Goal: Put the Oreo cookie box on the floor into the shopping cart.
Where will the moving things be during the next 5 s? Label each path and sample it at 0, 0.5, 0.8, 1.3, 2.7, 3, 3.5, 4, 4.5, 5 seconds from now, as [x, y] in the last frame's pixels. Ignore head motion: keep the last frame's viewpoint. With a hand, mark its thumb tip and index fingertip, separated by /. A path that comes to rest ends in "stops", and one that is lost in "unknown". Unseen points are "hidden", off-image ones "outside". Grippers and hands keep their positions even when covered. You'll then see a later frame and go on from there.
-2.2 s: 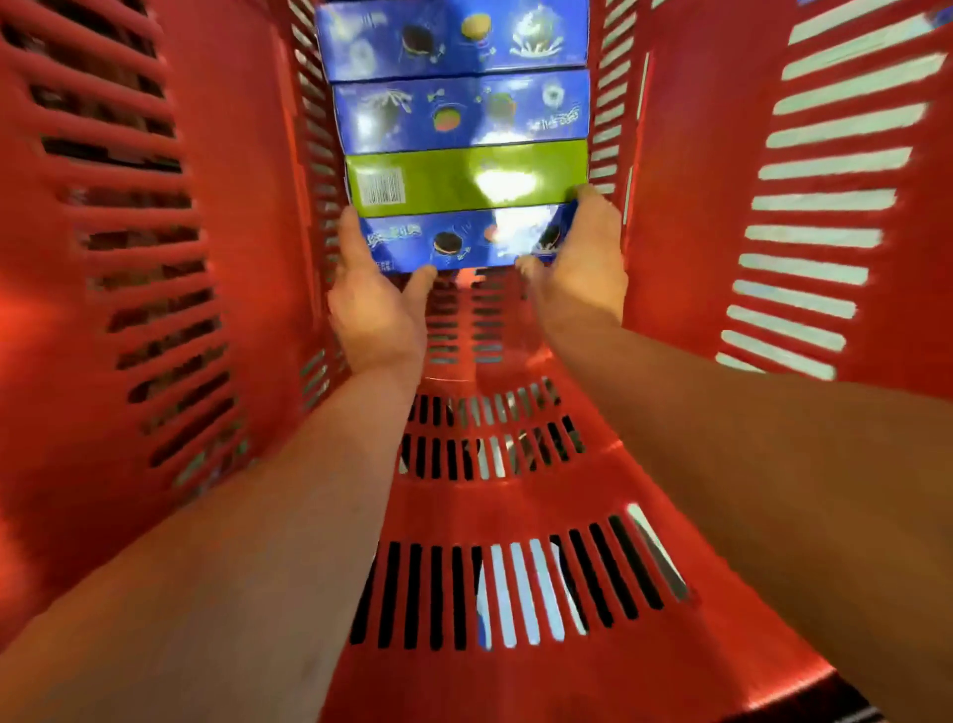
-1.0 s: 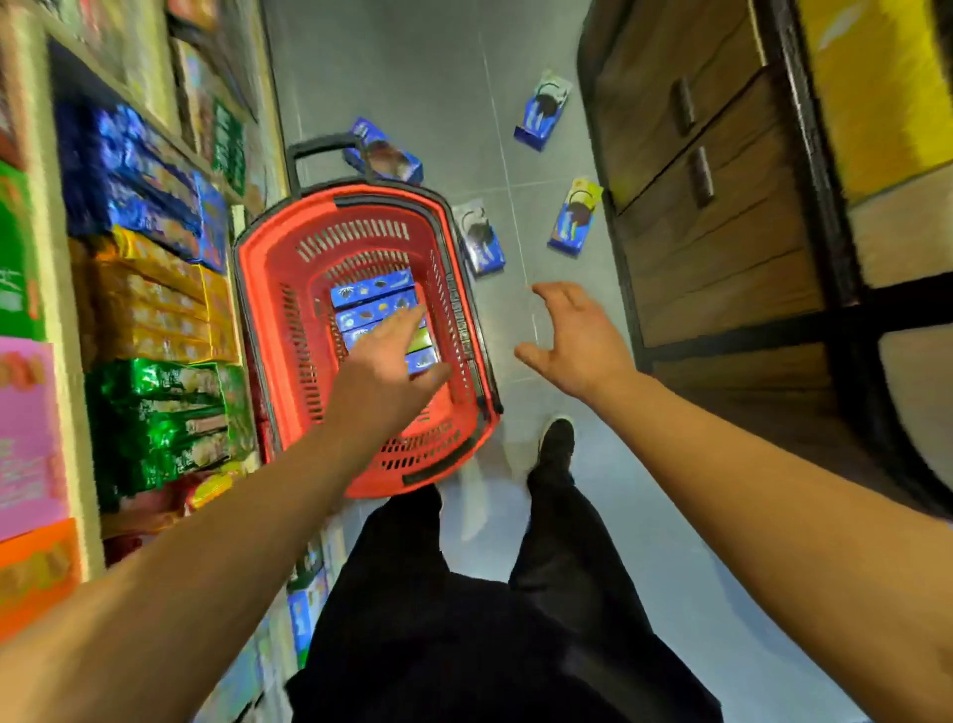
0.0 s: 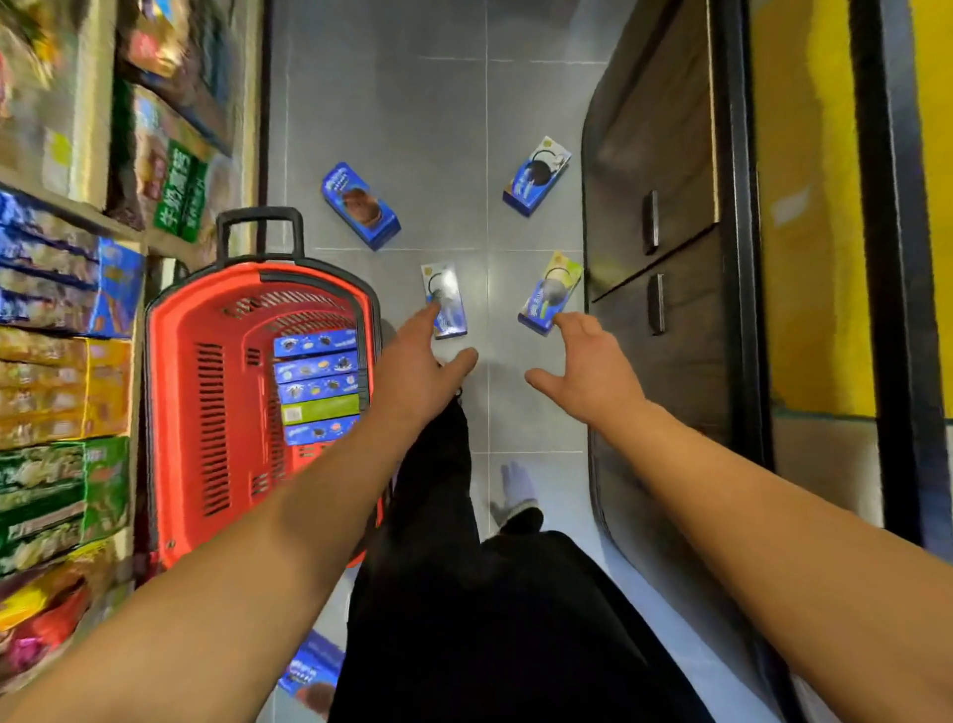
blue and white coconut Oreo box: [444, 300] [444, 300] [444, 300] [444, 299] [465, 258] [472, 348] [352, 628] outside [166, 713] [238, 526]
left hand: [471, 348]/[435, 300] [455, 275]/[430, 255] [451, 301]/[432, 295] [448, 319]/[438, 319] [389, 290]/[386, 218] [383, 375]/[334, 325] [246, 713]/[176, 670] outside outside/[72, 702] [187, 537]/[181, 506]
right hand: [528, 368]/[557, 313] [493, 294]/[512, 265] [478, 309]/[492, 293] [459, 324]/[461, 319] [511, 206]/[528, 177] [548, 305]/[552, 282] [384, 609]/[395, 523] outside [171, 688]/[217, 604] [264, 519]/[295, 486]

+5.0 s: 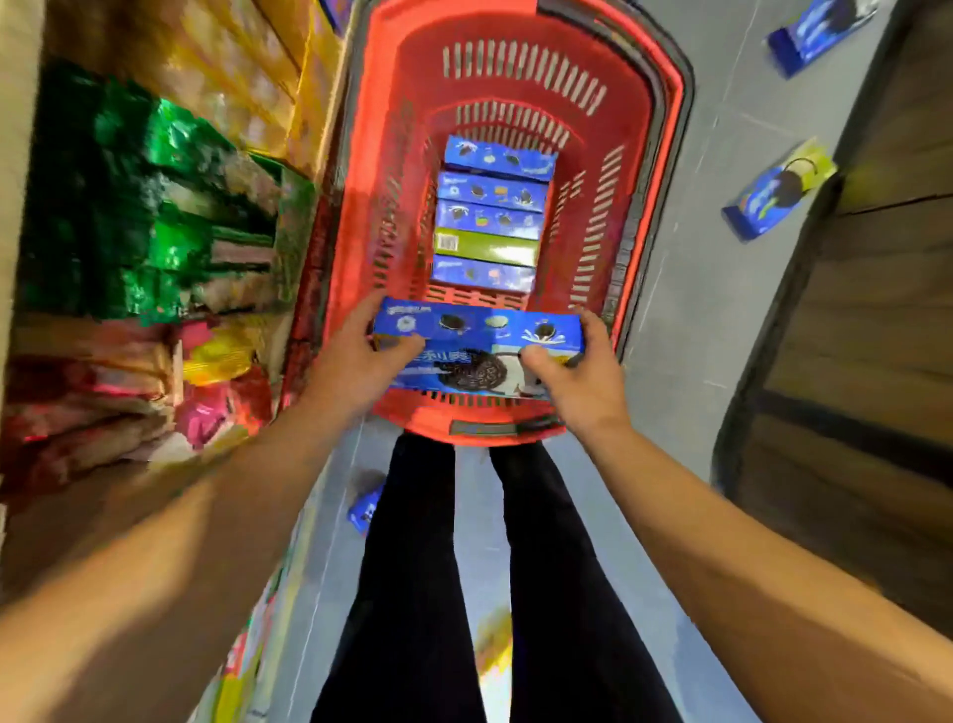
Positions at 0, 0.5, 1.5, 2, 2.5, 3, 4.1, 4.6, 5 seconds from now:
blue and white coconut Oreo box: [476, 350] [475, 310] [483, 300] stops
blue and lime-green Oreo box: [780, 191] [780, 191] [780, 191] [780, 191] [780, 191] [780, 191] [780, 191] [788, 188] [817, 152]
left hand: [426, 344]/[399, 302] [463, 316]/[423, 284] [471, 310]/[438, 279] [556, 360]/[526, 283] [949, 464]/[917, 336] outside [769, 189]/[752, 166] [751, 211]/[754, 196] [798, 173]/[788, 162]
right hand: [525, 351]/[558, 322] [495, 326]/[517, 312] [496, 319]/[528, 294] [606, 390]/[661, 332] outside outside [781, 209]/[789, 216] [750, 224]/[753, 230] [791, 196]/[785, 201]

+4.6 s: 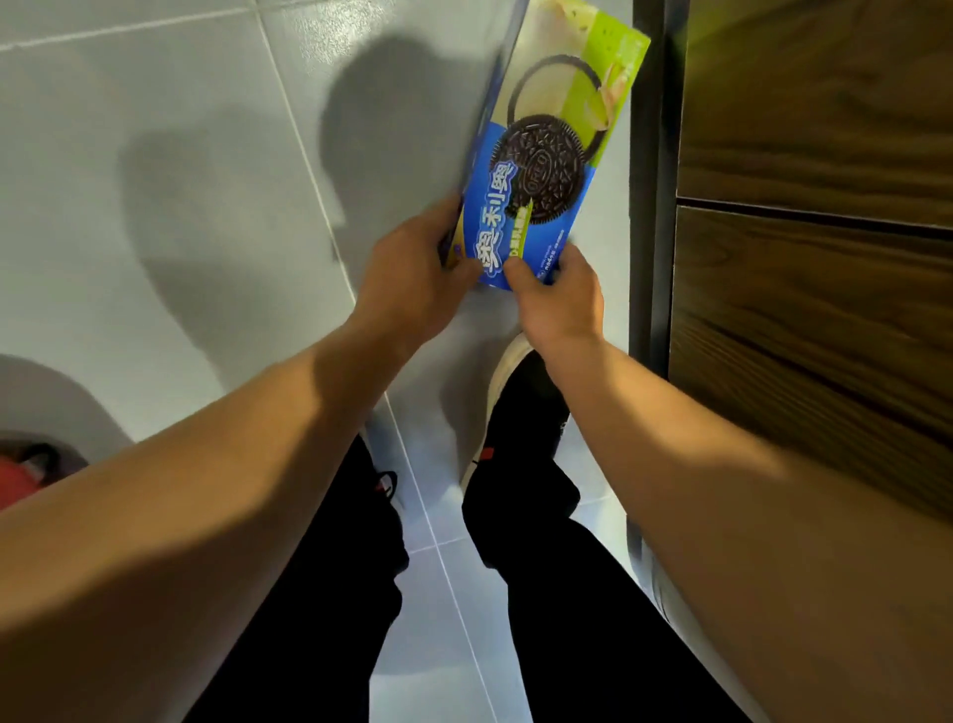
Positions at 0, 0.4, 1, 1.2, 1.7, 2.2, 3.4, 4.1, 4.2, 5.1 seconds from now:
blue and lime-green Oreo box: [545, 149] [486, 181] hidden hidden hidden hidden hidden outside outside outside
left hand: [482, 261]/[481, 198] [436, 355]/[401, 275] unknown
right hand: [508, 263]/[526, 256] [500, 328]/[510, 303] unknown

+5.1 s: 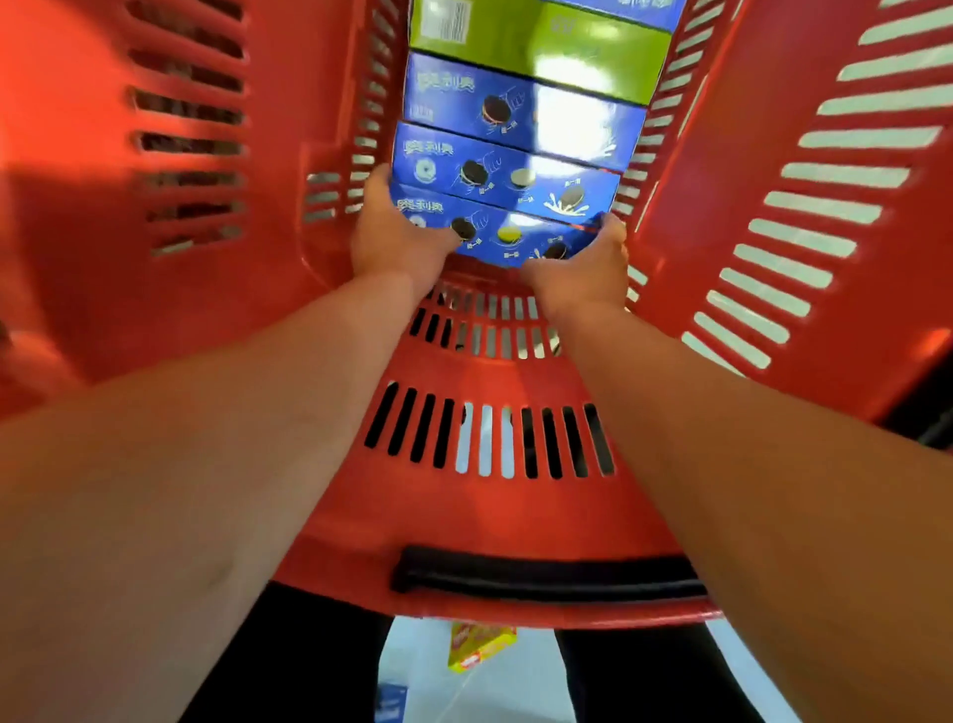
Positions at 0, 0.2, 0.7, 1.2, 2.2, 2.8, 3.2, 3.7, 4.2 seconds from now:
blue and lime-green Oreo box: [496, 234] [487, 240] [470, 239] stops
left hand: [466, 242]/[414, 181] [440, 230]/[406, 180] unknown
right hand: [526, 263]/[574, 231] [545, 282]/[595, 237] unknown

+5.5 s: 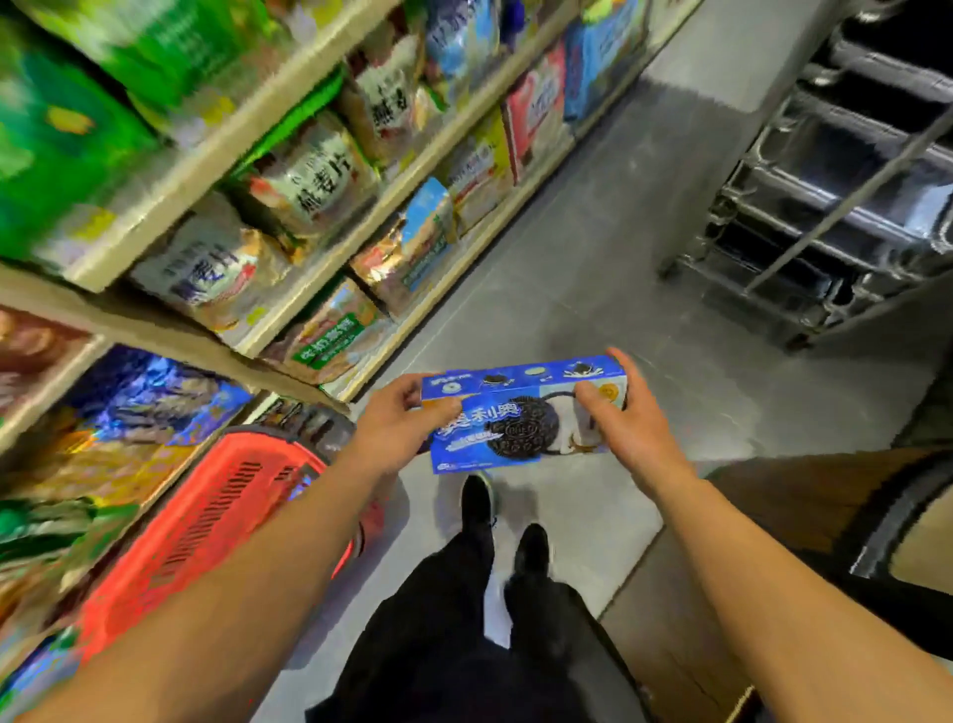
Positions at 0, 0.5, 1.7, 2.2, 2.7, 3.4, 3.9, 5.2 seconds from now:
blue and white Oreo box: [521, 413] [206, 615] [159, 631] [264, 538] [269, 507] stops
left hand: [456, 409]/[449, 395] [106, 692]/[112, 656] [115, 669]/[111, 660] [247, 569]/[238, 564] [261, 535]/[247, 534] [140, 569]/[126, 536] [311, 521]/[275, 481] [379, 327]/[354, 358]
right hand: [573, 385]/[597, 352] [242, 545]/[249, 487] [195, 582]/[192, 547] [287, 520]/[289, 489] [297, 494]/[296, 467] [199, 560]/[210, 491] [420, 477]/[407, 407] [424, 293]/[381, 278]

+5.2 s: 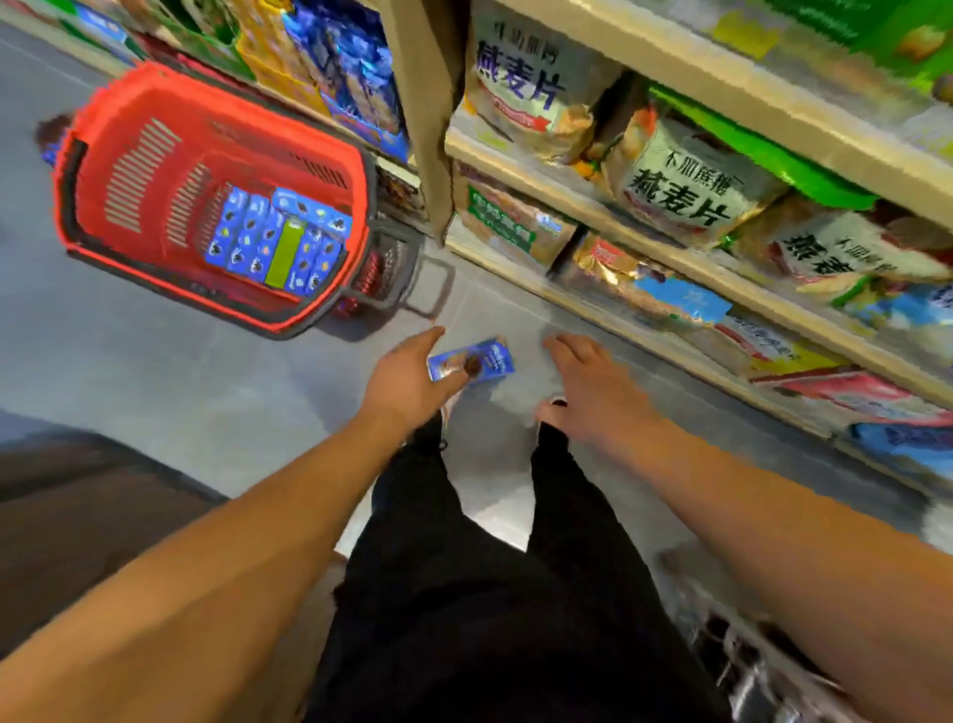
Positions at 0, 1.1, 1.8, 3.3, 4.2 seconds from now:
blue chocolate Oreo box: [471, 362] [471, 366] [480, 387] [152, 697] [33, 295]
left hand: [472, 368]/[439, 331] [456, 377]/[426, 363] [454, 411]/[415, 386] outside [2, 355]/outside
right hand: [535, 402]/[546, 334] [487, 360]/[507, 337] [504, 374]/[519, 352] [236, 695]/[158, 594] [71, 330]/[95, 221]

